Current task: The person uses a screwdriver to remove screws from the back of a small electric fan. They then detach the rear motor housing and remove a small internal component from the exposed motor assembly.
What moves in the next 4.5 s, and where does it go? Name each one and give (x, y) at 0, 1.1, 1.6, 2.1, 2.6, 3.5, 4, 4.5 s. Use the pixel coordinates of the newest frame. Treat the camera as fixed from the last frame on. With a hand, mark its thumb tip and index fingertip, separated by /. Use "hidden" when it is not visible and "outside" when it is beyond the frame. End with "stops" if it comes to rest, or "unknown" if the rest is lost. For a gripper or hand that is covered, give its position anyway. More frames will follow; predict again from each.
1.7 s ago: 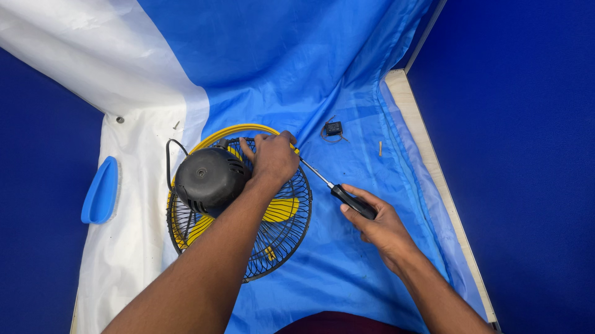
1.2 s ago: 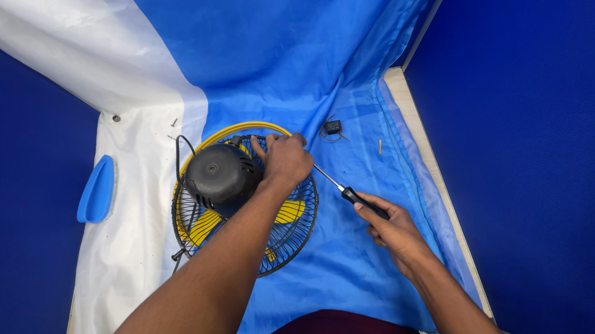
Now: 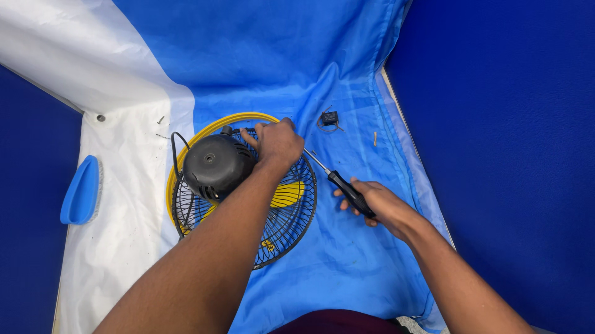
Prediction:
yellow curved plastic handle: (205, 131) (211, 126) (199, 122) (194, 132) (194, 132) (191, 137) (191, 139) (104, 125)
left hand: (293, 140)/(292, 132) (297, 140)/(297, 127) (295, 138)/(279, 107) (298, 143)/(285, 116) (237, 223)/(246, 212) (172, 222)/(176, 222) (176, 216)/(176, 221) (129, 199)/(147, 207)
right hand: (352, 179)/(336, 197) (353, 182)/(347, 189) (356, 182)/(350, 190) (349, 201)/(352, 180) (338, 210)/(343, 188) stops

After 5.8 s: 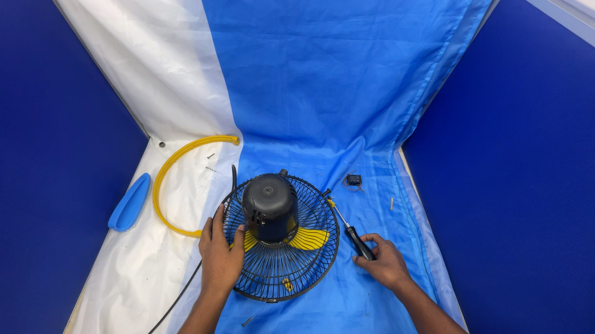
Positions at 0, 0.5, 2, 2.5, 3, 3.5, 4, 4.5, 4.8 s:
black plastic motor housing: (270, 205) (270, 205) (269, 206) (268, 208) (271, 208) (239, 181) (164, 158) (161, 137) (161, 137)
left hand: (242, 227)/(219, 205) (242, 227)/(220, 206) (242, 195)/(246, 187) (242, 197)/(239, 183) (294, 232)/(243, 183) (249, 188)/(196, 166) (132, 155)/(142, 174) (280, 223)/(247, 191) (288, 232)/(246, 191)

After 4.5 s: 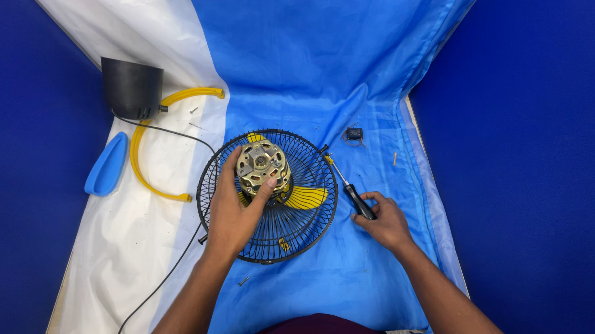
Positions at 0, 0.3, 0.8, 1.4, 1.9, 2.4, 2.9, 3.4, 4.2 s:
black-handled screwdriver: (351, 190) (352, 191) (350, 191) (351, 191) (366, 183) (370, 128) (300, 104) (289, 104) (313, 117)
left hand: (274, 182)/(236, 148) (283, 190)/(235, 148) (289, 192)/(230, 151) (287, 192)/(239, 151) (287, 193)/(238, 152) (290, 193)/(233, 141) (287, 187)/(254, 147) (287, 188)/(237, 145) (289, 195)/(236, 145)
right hand: (353, 220)/(360, 202) (353, 220)/(362, 200) (353, 220)/(362, 201) (353, 220)/(363, 201) (377, 200)/(388, 194) (385, 109)/(401, 74) (317, 65)/(354, 19) (298, 72)/(326, 18) (324, 86)/(354, 28)

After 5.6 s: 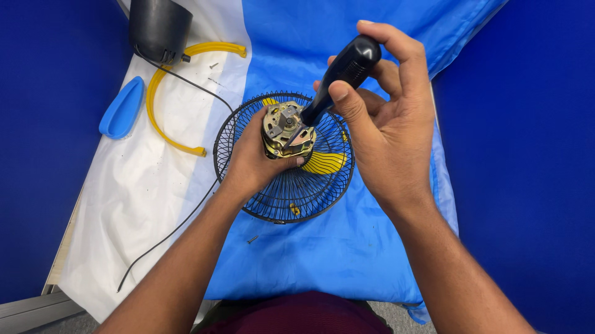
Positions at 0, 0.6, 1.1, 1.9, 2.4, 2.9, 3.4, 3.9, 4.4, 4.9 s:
black-handled screwdriver: (321, 104) (313, 107) (310, 101) (311, 102) (310, 106) (308, 99) (309, 89) (305, 88) (290, 91) (302, 97)
left hand: (302, 164)/(264, 105) (302, 164)/(277, 110) (306, 165)/(278, 111) (303, 164)/(279, 111) (304, 165)/(278, 112) (304, 164)/(277, 112) (305, 166)/(278, 114) (305, 164)/(281, 113) (304, 165)/(284, 122) (300, 163)/(283, 120)
right hand: (331, 83)/(367, 28) (311, 105)/(337, 49) (307, 100)/(334, 40) (309, 99)/(335, 40) (308, 103)/(330, 47) (315, 98)/(320, 45) (279, 68)/(299, 55) (275, 85)/(292, 65) (262, 100)/(271, 70) (257, 59)/(264, 66)

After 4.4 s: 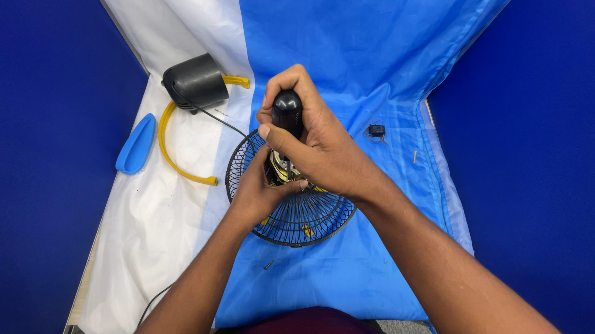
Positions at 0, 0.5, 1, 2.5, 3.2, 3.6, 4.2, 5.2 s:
black-handled screwdriver: (287, 123) (299, 127) (255, 120) (284, 125) (279, 125) (304, 121) (298, 128) (294, 116)
left hand: (308, 186)/(287, 146) (304, 185)/(286, 144) (301, 184)/(294, 150) (309, 184)/(279, 137) (308, 186)/(283, 141) stops
right hand: (263, 133)/(269, 106) (256, 96)/(263, 102) (228, 110)/(236, 110) (290, 82)/(261, 81) (288, 85)/(260, 58) (268, 118)/(279, 105) (317, 69)/(273, 67) (266, 101)/(271, 86)

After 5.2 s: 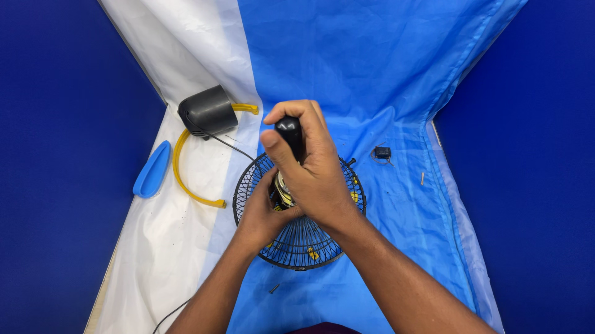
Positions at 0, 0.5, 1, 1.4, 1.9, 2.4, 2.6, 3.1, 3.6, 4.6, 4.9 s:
black-handled screwdriver: (290, 144) (285, 160) (297, 148) (297, 162) (294, 165) (292, 160) (292, 158) (299, 157) (297, 163) (300, 153) (298, 153)
left hand: (310, 209)/(286, 164) (310, 210)/(285, 164) (311, 211)/(287, 165) (293, 207)/(278, 206) (278, 209)/(290, 210) (277, 209)/(290, 205) (279, 205)/(291, 204) (281, 210)/(292, 208) stops
right hand: (263, 132)/(268, 118) (284, 132)/(274, 116) (274, 141)/(283, 120) (302, 140)/(296, 114) (288, 143)/(282, 110) (284, 149)/(282, 111) (292, 149)/(288, 114) (295, 151)/(291, 119) (299, 157)/(289, 120) (284, 152)/(286, 118) (294, 151)/(288, 107)

